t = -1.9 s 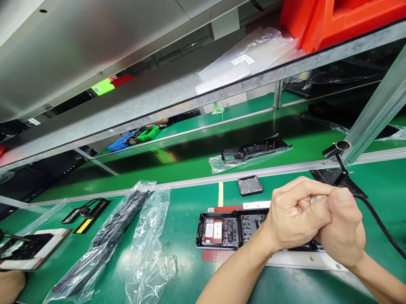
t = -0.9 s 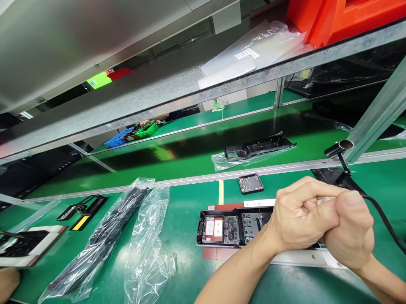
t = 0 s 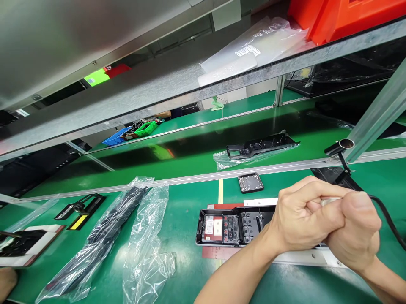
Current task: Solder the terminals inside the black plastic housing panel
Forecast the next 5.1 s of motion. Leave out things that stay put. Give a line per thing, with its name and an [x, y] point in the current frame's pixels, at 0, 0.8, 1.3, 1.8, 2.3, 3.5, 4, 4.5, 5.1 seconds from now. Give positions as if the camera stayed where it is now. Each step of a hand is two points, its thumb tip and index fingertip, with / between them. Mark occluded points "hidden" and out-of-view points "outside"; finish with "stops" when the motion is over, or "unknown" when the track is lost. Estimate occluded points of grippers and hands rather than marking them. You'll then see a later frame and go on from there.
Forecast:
yellow-handled soldering iron: [331, 207] [330, 206] [331, 207] [332, 207] [331, 213] hidden hidden [316, 217] [305, 217]
left hand: [352, 205]/[361, 196] [351, 204]/[361, 195] [351, 205]/[361, 196] [353, 205]/[363, 196] [323, 193]/[350, 175] [257, 224]/[262, 227] stops

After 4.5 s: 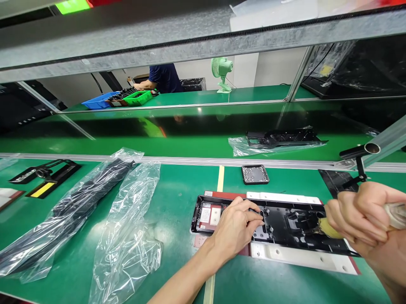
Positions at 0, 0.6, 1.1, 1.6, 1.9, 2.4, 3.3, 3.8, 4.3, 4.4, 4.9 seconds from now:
right hand: outside/[380, 230] [390, 184]/[381, 229] [385, 186]/[380, 228] [382, 188]/[381, 230] [386, 190]/[384, 231] [392, 184]/[385, 230] [400, 187]/[384, 232] [403, 191]/[389, 235] outside/[391, 237] outside/[390, 238] outside/[390, 238]

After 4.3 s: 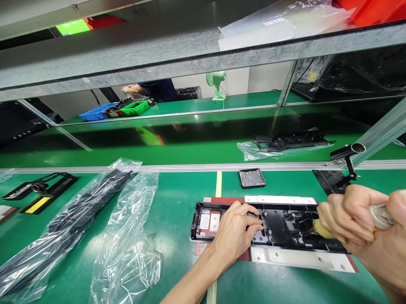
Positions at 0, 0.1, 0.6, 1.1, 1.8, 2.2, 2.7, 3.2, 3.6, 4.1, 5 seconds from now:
right hand: [381, 187]/[373, 232] [381, 188]/[373, 232] [390, 189]/[372, 232] [388, 190]/[371, 232] [390, 193]/[368, 233] [389, 190]/[368, 232] [385, 191]/[371, 235] [370, 185]/[366, 231] [365, 186]/[368, 229] [370, 186]/[366, 230] [369, 182]/[367, 229]

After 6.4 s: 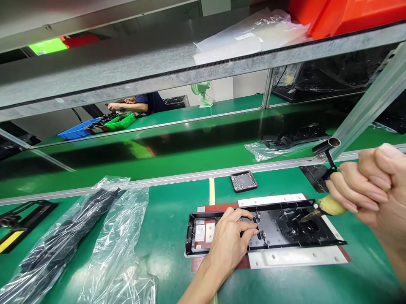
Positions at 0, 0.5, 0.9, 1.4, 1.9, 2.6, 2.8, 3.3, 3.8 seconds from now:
yellow-handled soldering iron: [352, 195] [355, 190] [336, 186] [309, 190] [312, 192] [302, 191] [302, 190] [305, 189] [311, 187]
right hand: [369, 147]/[384, 186] [375, 146]/[389, 178] [349, 142]/[367, 172] [317, 150]/[331, 179] [313, 157]/[331, 182] [307, 151]/[319, 183] [306, 155]/[318, 187] [303, 154]/[317, 183] [304, 154]/[316, 184]

